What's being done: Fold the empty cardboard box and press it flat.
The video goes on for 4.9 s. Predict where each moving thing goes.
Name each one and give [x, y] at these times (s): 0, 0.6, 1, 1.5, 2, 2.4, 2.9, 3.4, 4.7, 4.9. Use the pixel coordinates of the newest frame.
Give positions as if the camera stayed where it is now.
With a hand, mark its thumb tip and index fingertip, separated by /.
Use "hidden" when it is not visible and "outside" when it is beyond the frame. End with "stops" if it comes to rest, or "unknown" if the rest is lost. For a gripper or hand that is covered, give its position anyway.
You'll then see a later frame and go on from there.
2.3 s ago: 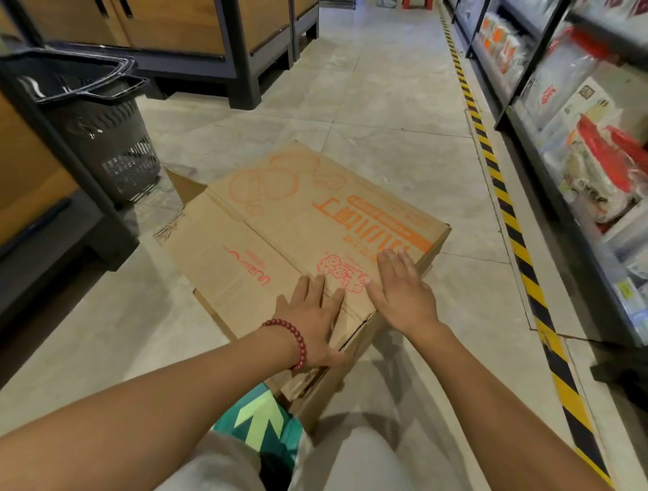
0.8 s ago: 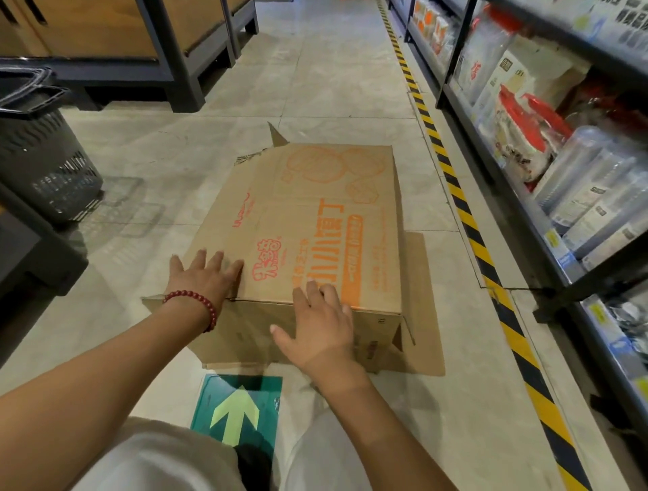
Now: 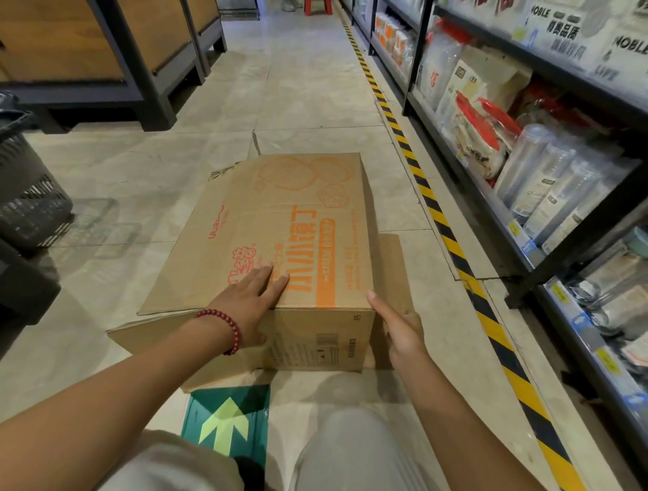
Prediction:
brown cardboard box with orange print: [283, 248] [290, 250] [295, 246] [261, 246] [256, 254] [260, 251] [254, 255] [256, 256] [312, 242] [318, 261]
left hand: [268, 334]/[288, 267] [295, 321]/[268, 238] [306, 330]/[308, 253] [257, 340]/[266, 261] [254, 336]/[265, 260] [268, 321]/[274, 248] [262, 333]/[268, 261] [256, 332]/[262, 272] [336, 300]/[343, 253] [327, 321]/[332, 282]
right hand: [361, 287]/[386, 302] [332, 305]/[353, 247] [331, 309]/[324, 271] [304, 298]/[301, 274] [322, 306]/[326, 275] [357, 321]/[365, 339] [320, 246]/[332, 230] [359, 231]/[382, 213] [406, 298]/[406, 291] [389, 304]/[399, 303]

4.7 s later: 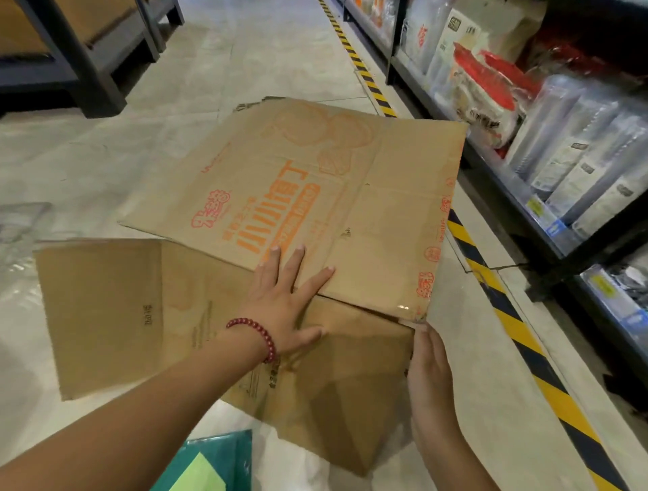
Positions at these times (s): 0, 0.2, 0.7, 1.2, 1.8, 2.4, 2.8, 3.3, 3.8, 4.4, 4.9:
brown cardboard box with orange print: [289, 248] [300, 268] [303, 288] [298, 289] [309, 306] [309, 307] [283, 298] [269, 291] [281, 286] [258, 219] [258, 219]
left hand: [327, 324]/[332, 261] [317, 346]/[320, 294] [298, 414]/[300, 351] [295, 416]/[286, 356] [236, 393]/[201, 369] [206, 391]/[161, 378] [191, 387]/[129, 397] [185, 385]/[129, 405] [213, 376]/[185, 362] [20, 467]/[43, 355] unknown
right hand: [424, 319]/[420, 305] [396, 319]/[408, 314] [365, 375]/[388, 375] [356, 387]/[371, 369] [429, 381]/[440, 372] [431, 388]/[441, 394] [413, 357]/[424, 327] [412, 354]/[418, 354] [401, 351]/[409, 345] outside/[348, 442] unknown

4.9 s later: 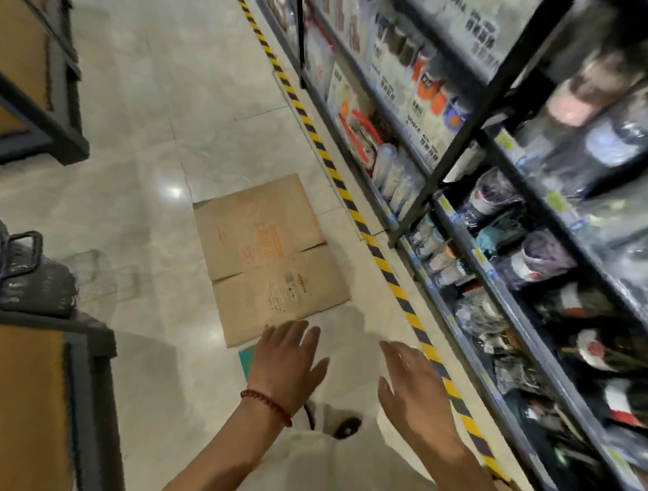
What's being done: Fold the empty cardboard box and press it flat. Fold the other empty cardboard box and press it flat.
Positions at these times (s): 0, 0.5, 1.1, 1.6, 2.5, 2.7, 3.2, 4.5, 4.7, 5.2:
left hand: [321, 383]/[310, 349] [467, 447]/[442, 413] outside/[598, 466] outside outside outside outside [421, 472]/outside [411, 461]/outside [407, 447]/outside
right hand: [382, 377]/[380, 346] outside/[537, 470] outside outside outside outside outside outside outside outside

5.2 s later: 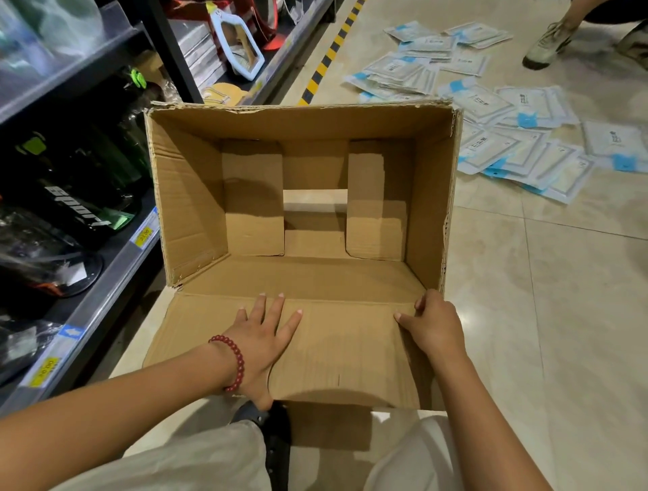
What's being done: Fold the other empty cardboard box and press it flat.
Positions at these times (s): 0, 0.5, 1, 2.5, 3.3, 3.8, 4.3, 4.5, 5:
yellow cake cardboard box: [307, 238] [297, 238] [296, 245] [314, 239] [340, 236] [345, 238] [285, 232] [302, 235] [290, 239]
left hand: [270, 402]/[301, 307] [269, 328]/[281, 306] [270, 285]/[281, 221] [138, 233]/[142, 231] [168, 223]/[173, 214] [205, 221]/[190, 206] [238, 229]/[227, 184] [281, 250]/[289, 199] [270, 268]/[274, 210]
right hand: [395, 312]/[416, 309] [418, 288]/[451, 258] [436, 272]/[453, 225] [442, 285]/[451, 258] [481, 285]/[486, 265] [480, 283]/[490, 258] [397, 268]/[412, 270] [409, 240]/[442, 210] [407, 242]/[427, 223]

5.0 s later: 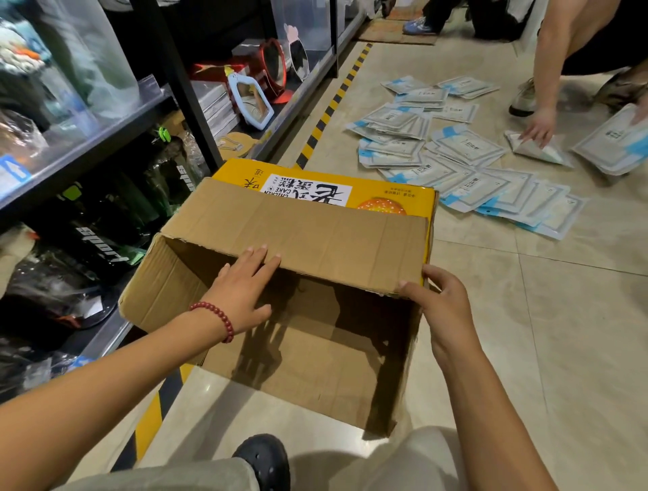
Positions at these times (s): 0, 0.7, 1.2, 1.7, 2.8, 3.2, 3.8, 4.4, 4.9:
yellow cake cardboard box: [294, 275] [306, 267] [300, 273] [295, 272] [363, 255] [349, 266] [308, 234] [299, 237] [297, 238]
left hand: [274, 302]/[279, 249] [271, 185]/[259, 141] [380, 299]/[362, 246] [438, 326]/[417, 249] [351, 351]/[427, 298] [333, 387]/[422, 340] [255, 315]/[297, 249] [307, 343]/[328, 263] [307, 346]/[326, 264]
right hand: [399, 279]/[418, 261] [417, 295]/[398, 263] [441, 276]/[438, 252] [450, 290]/[438, 283] [493, 281]/[551, 265] [480, 277]/[511, 275] [363, 297]/[389, 308] [347, 306]/[342, 329] [348, 309]/[341, 329]

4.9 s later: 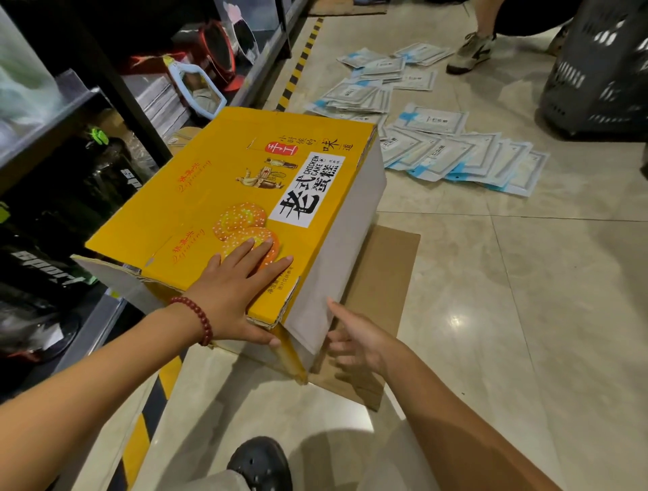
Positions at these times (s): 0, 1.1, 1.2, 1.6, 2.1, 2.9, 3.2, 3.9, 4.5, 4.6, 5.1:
yellow cake cardboard box: [258, 231] [257, 226] [257, 228] [259, 230] [258, 240] [246, 247] [240, 250] [247, 258] [258, 281] [256, 286] [249, 318]
left hand: [282, 344]/[292, 254] [194, 244]/[201, 207] [177, 258]/[205, 215] [176, 229]/[186, 206] [257, 275]/[249, 241] [249, 299]/[236, 250] [242, 302]/[229, 253] [230, 297]/[216, 206] [232, 420]/[265, 302] [207, 435]/[240, 311] [223, 450]/[234, 355]
right hand: [325, 298]/[322, 319] [264, 283]/[261, 247] [263, 284]/[260, 248] [270, 289]/[262, 254] [293, 298]/[300, 295] [344, 205]/[362, 206] [344, 195]/[365, 191] [382, 223]/[397, 214] [379, 294]/[394, 261] [379, 302]/[392, 274] [374, 341]/[379, 322]

